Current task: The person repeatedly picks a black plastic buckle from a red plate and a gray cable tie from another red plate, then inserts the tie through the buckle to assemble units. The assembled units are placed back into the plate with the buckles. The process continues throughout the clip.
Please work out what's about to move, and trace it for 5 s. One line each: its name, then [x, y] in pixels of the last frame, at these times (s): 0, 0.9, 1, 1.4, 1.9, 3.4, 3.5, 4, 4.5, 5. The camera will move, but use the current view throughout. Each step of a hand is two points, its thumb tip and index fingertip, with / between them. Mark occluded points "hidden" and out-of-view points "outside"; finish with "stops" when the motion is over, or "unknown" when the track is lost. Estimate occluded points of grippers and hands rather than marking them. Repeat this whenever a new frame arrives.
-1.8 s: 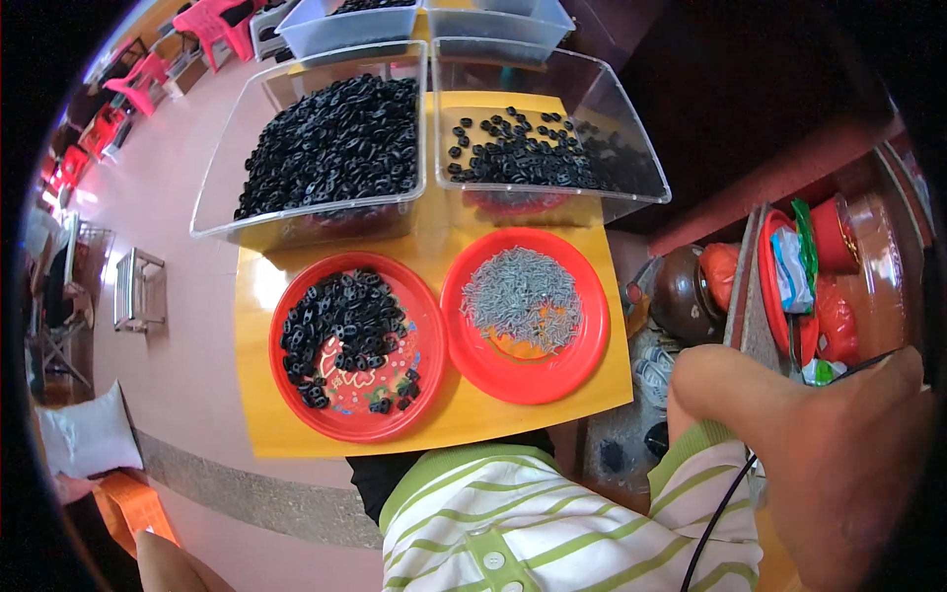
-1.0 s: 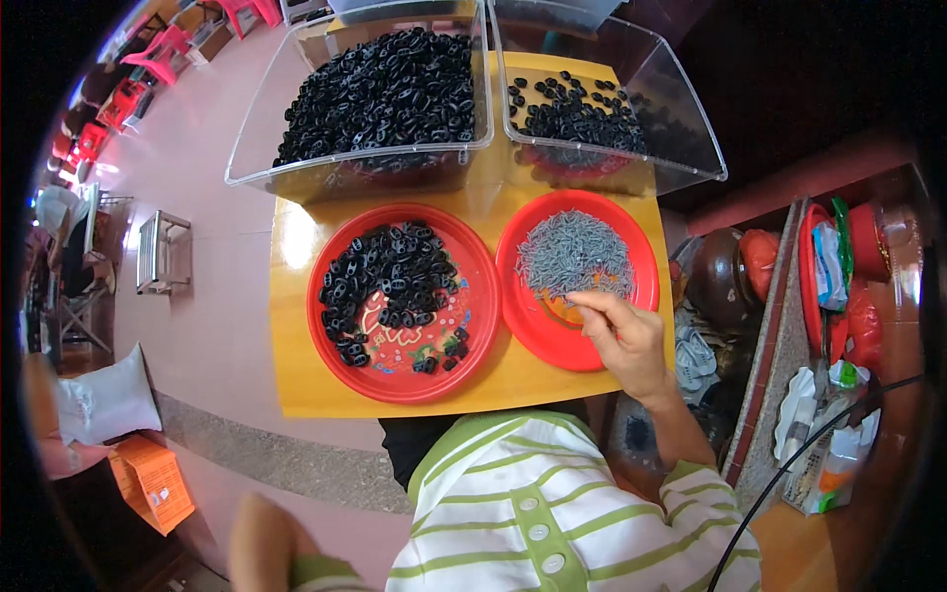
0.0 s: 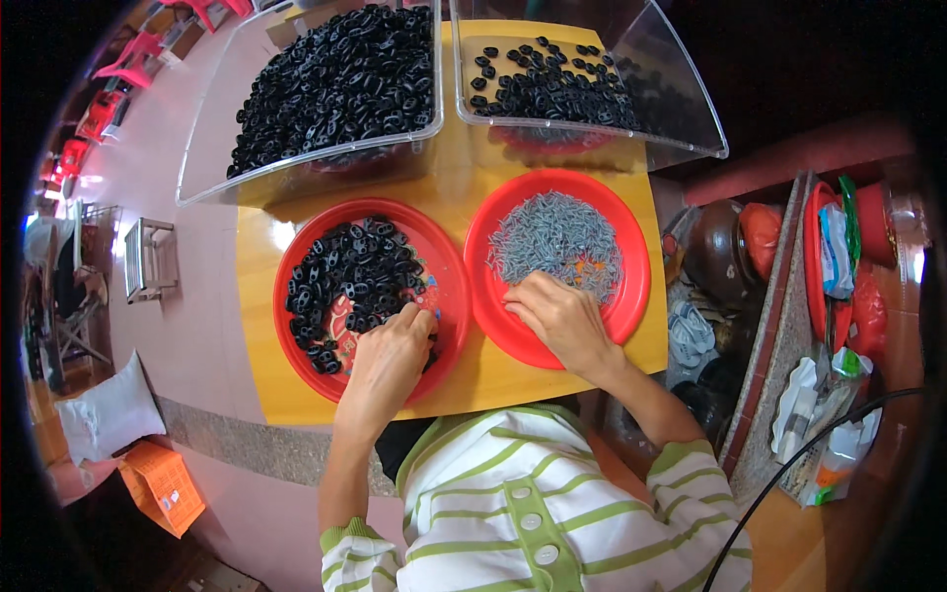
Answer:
black plastic buckle insert: hidden [448, 363] [444, 359] [435, 351] [434, 346] [419, 368] [416, 367] [411, 363] [404, 359] [421, 348]
black oval buckle shell: hidden hidden hidden hidden hidden hidden hidden [398, 301] [429, 332] [448, 335]
small gray spring: hidden [471, 352] [457, 346] [440, 345] hidden hidden hidden hidden hidden hidden
left hand: [425, 342]/[424, 336] [442, 372]/[448, 353] [436, 369]/[445, 352] [429, 358]/[438, 349] [432, 352]/[436, 341] [412, 374]/[419, 366] [411, 376]/[417, 366] [406, 370]/[413, 362] [400, 366]/[405, 357] [419, 354]/[422, 345]
right hand: [518, 309]/[522, 303] [488, 355]/[479, 346] [473, 353]/[465, 341] [453, 345]/[448, 338] [453, 343]/[450, 336] [420, 316]/[414, 298] [402, 314]/[398, 295] [405, 302]/[405, 288] [440, 340]/[432, 323] [461, 342]/[448, 320]

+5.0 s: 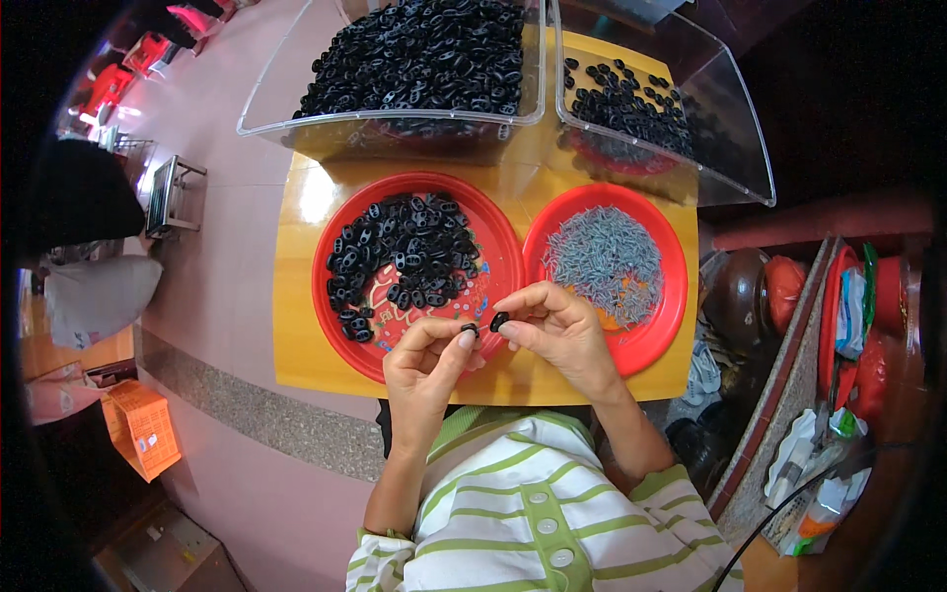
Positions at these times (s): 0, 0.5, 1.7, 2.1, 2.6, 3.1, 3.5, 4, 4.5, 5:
black oval buckle shell: [499, 321] [491, 324] [485, 323] [490, 322] [490, 319] [497, 326] [498, 346] [508, 360] hidden hidden
left hand: [466, 335]/[469, 327] [472, 335]/[473, 327] [478, 340]/[484, 330] [472, 328]/[483, 329] [467, 324]/[478, 324] [487, 336]/[482, 301] [492, 358]/[489, 330] [501, 371]/[497, 355] [458, 300]/[457, 279] [459, 293]/[453, 282]
right hand: [511, 330]/[501, 307] [503, 332]/[494, 311] [501, 332]/[490, 320] [505, 334]/[497, 308] [497, 342]/[499, 304] [502, 347]/[507, 317] [506, 364]/[508, 338] [513, 373]/[515, 353] [686, 148]/[698, 128] [578, 302]/[581, 296]

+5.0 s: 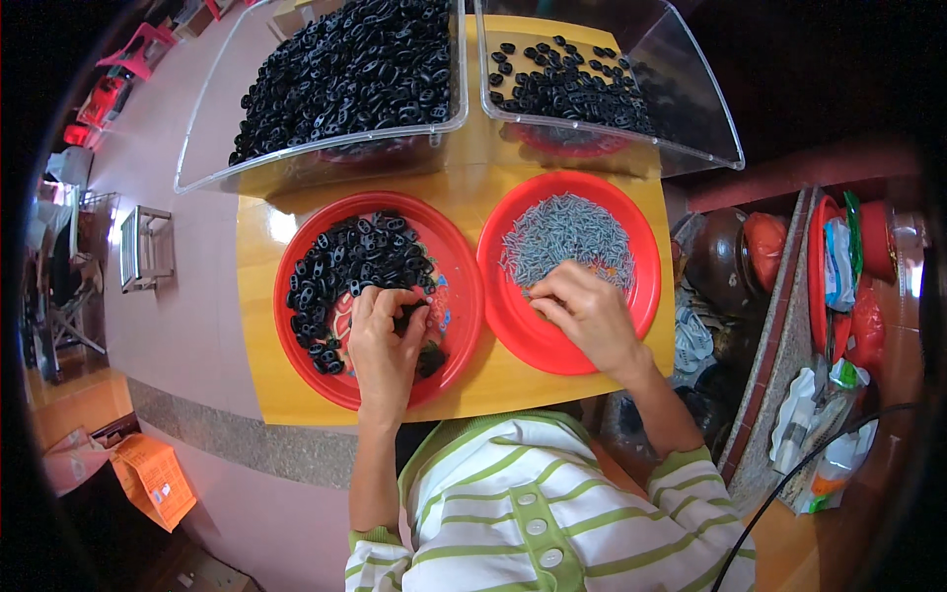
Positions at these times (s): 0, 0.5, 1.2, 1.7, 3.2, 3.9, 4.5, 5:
black plastic buckle insert: [419, 302] [475, 360] [495, 353] [489, 348] [453, 360] [426, 378] [436, 383] [409, 377]
small gray spring: hidden hidden [504, 357] [497, 349] [460, 361] hidden hidden hidden
left hand: [421, 310]/[411, 301] [479, 362]/[468, 363] [493, 360]/[498, 356] [482, 352]/[491, 348] [449, 366]/[460, 360] [425, 385]/[434, 372] [432, 388]/[440, 377] [406, 380]/[414, 367]
right hand: [543, 301]/[546, 295] [534, 301]/[541, 295] [519, 363]/[522, 353] [507, 354]/[506, 341] [472, 361]/[464, 350] [411, 331]/[411, 313] [416, 340]/[414, 328] [428, 341]/[429, 325]

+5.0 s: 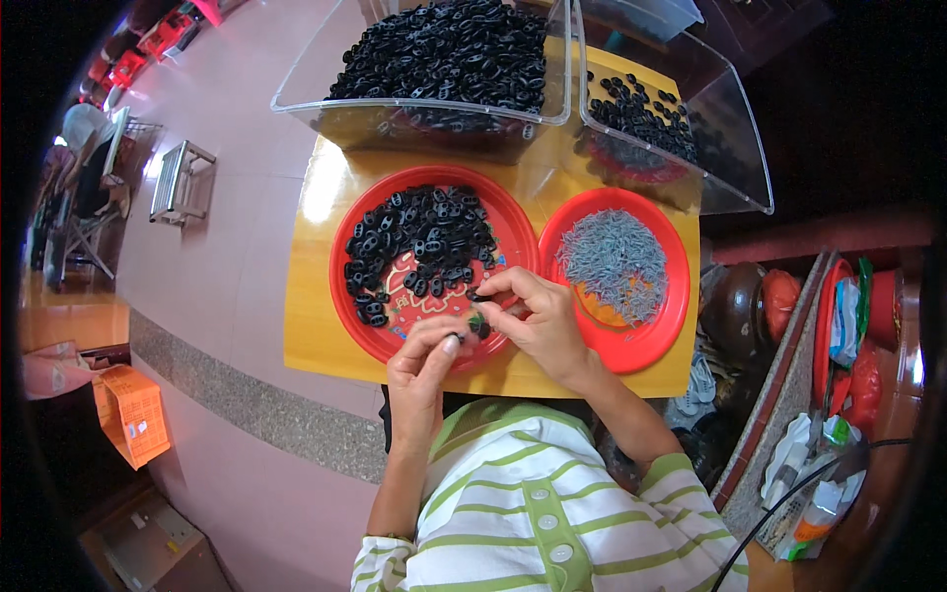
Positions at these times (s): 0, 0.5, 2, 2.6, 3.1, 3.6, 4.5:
black plastic buckle insert: [457, 339] [460, 318] [476, 317] [478, 314] [477, 315] hidden hidden
black oval buckle shell: [476, 295] [483, 297] [492, 305] [488, 307] [485, 313] [489, 306] [506, 329]
left hand: [453, 341]/[464, 330] [452, 322]/[463, 310] [474, 324]/[480, 314] [473, 322]/[482, 308] [477, 323]/[484, 309] [468, 312]/[485, 309] [495, 339]/[497, 318]
right hand: [483, 309]/[486, 294] [499, 311]/[491, 287] [506, 312]/[491, 296] [501, 313]/[490, 295] [497, 322]/[485, 305] [495, 327]/[498, 295] [512, 343]/[513, 318]

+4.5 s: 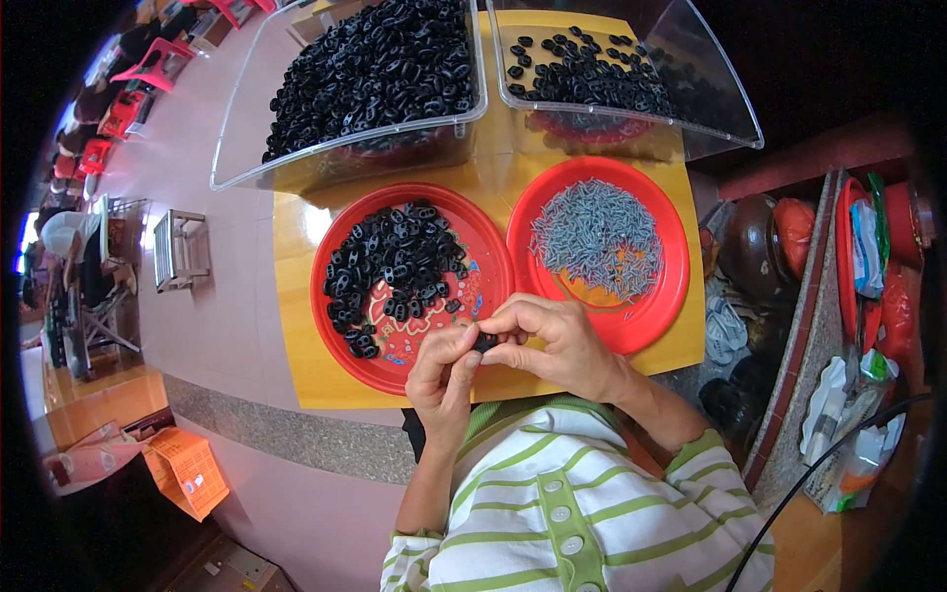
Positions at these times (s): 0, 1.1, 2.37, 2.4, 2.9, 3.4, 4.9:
black plastic buckle insert: hidden hidden hidden hidden hidden [515, 335] [451, 371]
left hand: [479, 352]/[474, 332] [430, 315]/[424, 304] [464, 333]/[458, 313] [466, 334]/[461, 314] [471, 334]/[465, 325] [512, 342]/[513, 325] [435, 367]/[440, 358]
right hand: [492, 356]/[489, 330] [676, 116]/[685, 82] [570, 308]/[576, 299] [569, 307]/[574, 298] [560, 305]/[566, 298] [538, 327]/[537, 316] [601, 353]/[598, 349]

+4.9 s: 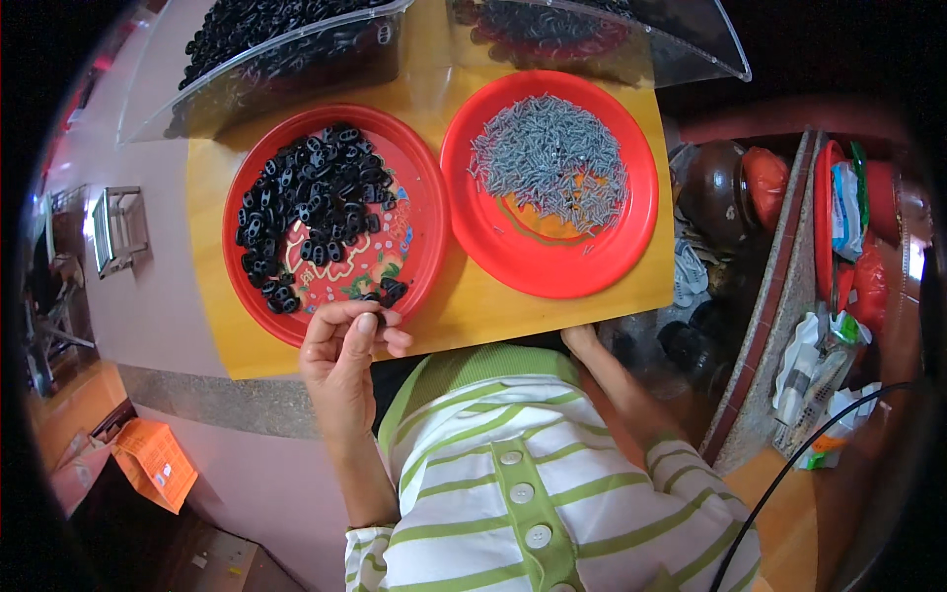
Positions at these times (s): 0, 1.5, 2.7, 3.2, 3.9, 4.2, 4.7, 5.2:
black plastic buckle insert: [379, 321] [351, 401] hidden hidden hidden hidden [456, 409] [483, 311]
left hand: [359, 317]/[365, 306] [345, 403]/[351, 384] [417, 403]/[425, 385] [444, 404]/[445, 394] [444, 402]/[449, 388] [432, 398]/[430, 378] [458, 413]/[453, 402] [481, 317]/[483, 303]
right hand: [555, 292]/[552, 288] [562, 324]/[560, 315] [419, 325]/[416, 307] [452, 335]/[443, 321] [456, 358]/[452, 354] [456, 364]/[453, 364] [468, 360]/[456, 353] [536, 299]/[528, 282]

